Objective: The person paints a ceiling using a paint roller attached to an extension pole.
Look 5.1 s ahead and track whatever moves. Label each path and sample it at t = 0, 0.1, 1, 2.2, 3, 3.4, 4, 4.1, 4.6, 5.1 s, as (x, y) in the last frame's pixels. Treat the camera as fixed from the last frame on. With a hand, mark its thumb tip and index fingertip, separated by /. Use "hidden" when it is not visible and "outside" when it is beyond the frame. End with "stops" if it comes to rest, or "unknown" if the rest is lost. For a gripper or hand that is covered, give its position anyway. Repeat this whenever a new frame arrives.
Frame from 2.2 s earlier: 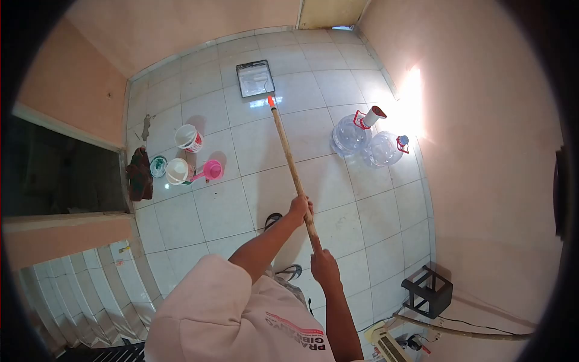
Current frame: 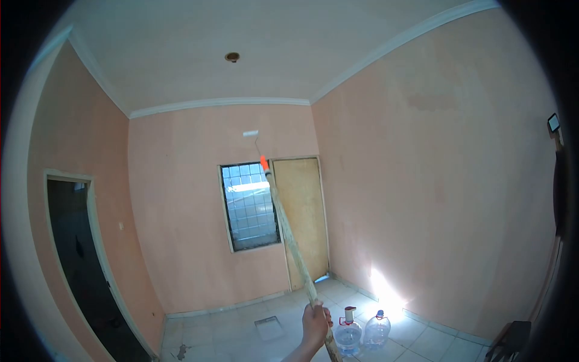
paint roller on long extension pole: hidden (295, 232) (376, 117) (369, 127) (340, 139) (339, 139) (341, 141) (342, 145) (364, 195) (354, 170)

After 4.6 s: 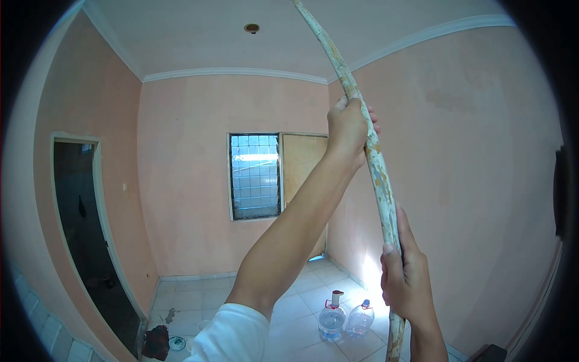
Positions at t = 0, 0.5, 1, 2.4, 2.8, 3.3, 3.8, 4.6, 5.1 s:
paint roller on long extension pole: (373, 149) (362, 131) (365, 148) (402, 139) (339, 146) (315, 143) (311, 140) stops
left hand: (355, 95)/(366, 102) (344, 89)/(350, 93) (347, 99)/(352, 103) (381, 89)/(387, 93) (330, 116)/(335, 116) (308, 116)/(313, 117) (307, 115)/(311, 116) (305, 120)/(306, 118) (308, 124)/(308, 122)
right hand: (394, 247)/(399, 209) (379, 174)/(379, 156) (379, 193)/(380, 169) (420, 208)/(424, 174) (341, 181)/(349, 158) (314, 170)/(321, 152) (312, 171)/(319, 154) stops

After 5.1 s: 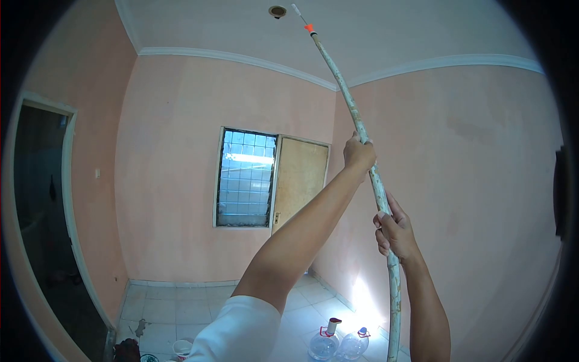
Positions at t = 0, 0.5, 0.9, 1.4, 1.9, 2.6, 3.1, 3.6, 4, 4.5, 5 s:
paint roller on long extension pole: (373, 170) (370, 171) (372, 170) (362, 156) (369, 161) (438, 167) (539, 181) hidden hidden (502, 204) (545, 225)
left hand: (369, 142)/(367, 139) (367, 145)/(364, 140) (367, 149)/(364, 144) (363, 150)/(354, 141) (368, 149)/(364, 140) (436, 147)/(434, 142) (537, 153)/(531, 148) unknown
right hand: (380, 215)/(384, 191) (380, 210)/(381, 189) (382, 210)/(381, 189) (375, 208)/(375, 188) (380, 210)/(382, 189) (448, 252)/(452, 218) (535, 289)/(540, 245) unknown

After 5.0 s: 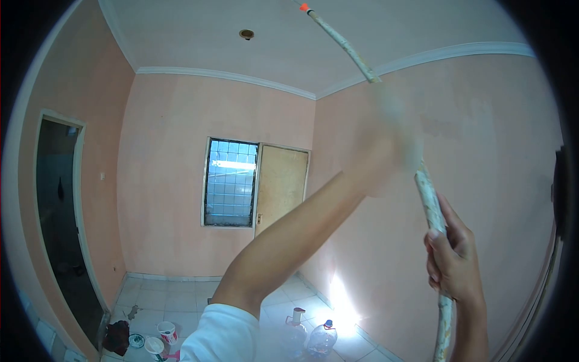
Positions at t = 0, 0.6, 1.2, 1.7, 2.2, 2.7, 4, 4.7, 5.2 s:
paint roller on long extension pole: (421, 172) (502, 169) (364, 143) (315, 147) (299, 147) (298, 130) (307, 150) (293, 151) (310, 138)
left hand: (406, 124)/(406, 123) (497, 130)/(493, 130) (347, 102)/(350, 101) (303, 111)/(308, 111) (291, 115)/(295, 114) (294, 102)/(299, 98) (298, 119)/(303, 118) (283, 118)/(288, 117) (298, 106)/(303, 107)
right hand: (434, 235)/(436, 199) (513, 274)/(518, 234) (369, 177)/(372, 150) (310, 162)/(315, 144) (293, 159)/(298, 143) (296, 173)/(305, 146) (304, 168)/(310, 151) (284, 159)/(290, 145) (308, 159)/(313, 140)

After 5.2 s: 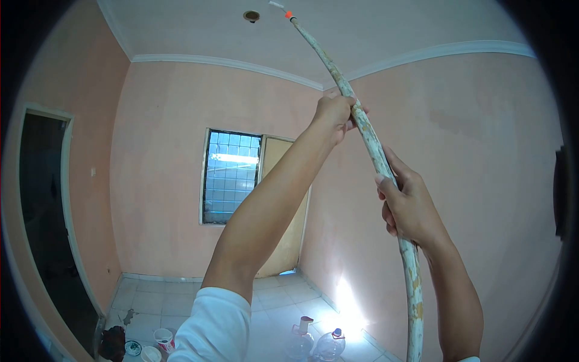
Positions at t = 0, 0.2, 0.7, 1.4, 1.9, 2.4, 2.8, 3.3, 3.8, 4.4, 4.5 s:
paint roller on long extension pole: (374, 145) (374, 126) (405, 168) (372, 155) (378, 160) (446, 138) hidden hidden (496, 175) (373, 165) (362, 163)
left hand: (352, 97)/(357, 99) (355, 81)/(360, 84) (379, 110)/(382, 111) (352, 104)/(356, 105) (358, 103)/(362, 106) (416, 65)/(418, 74) unknown
right hand: (382, 180)/(383, 151) (397, 197)/(395, 153) (429, 214)/(423, 175) (385, 181)/(383, 155) (392, 187)/(389, 159) (475, 274)/(474, 199) unknown

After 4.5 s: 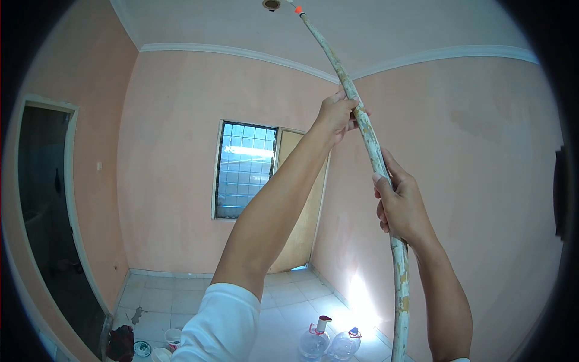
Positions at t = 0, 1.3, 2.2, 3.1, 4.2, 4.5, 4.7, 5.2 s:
paint roller on long extension pole: (372, 145) (361, 142) (356, 133) (322, 115) (276, 131) (279, 136) (278, 136) (272, 121)
left hand: (357, 100)/(360, 96) (358, 118)/(354, 110) (355, 126)/(344, 114) (326, 137)/(323, 128) (277, 140)/(283, 132) (279, 139)/(285, 132) (279, 138)/(284, 130) (277, 128)/(283, 116)
right hand: (380, 180)/(384, 156) (372, 185)/(374, 165) (369, 173)/(368, 160) (333, 199)/(342, 176) (274, 205)/(284, 182) (276, 203)/(286, 180) (275, 204)/(285, 181) (269, 208)/(282, 179)

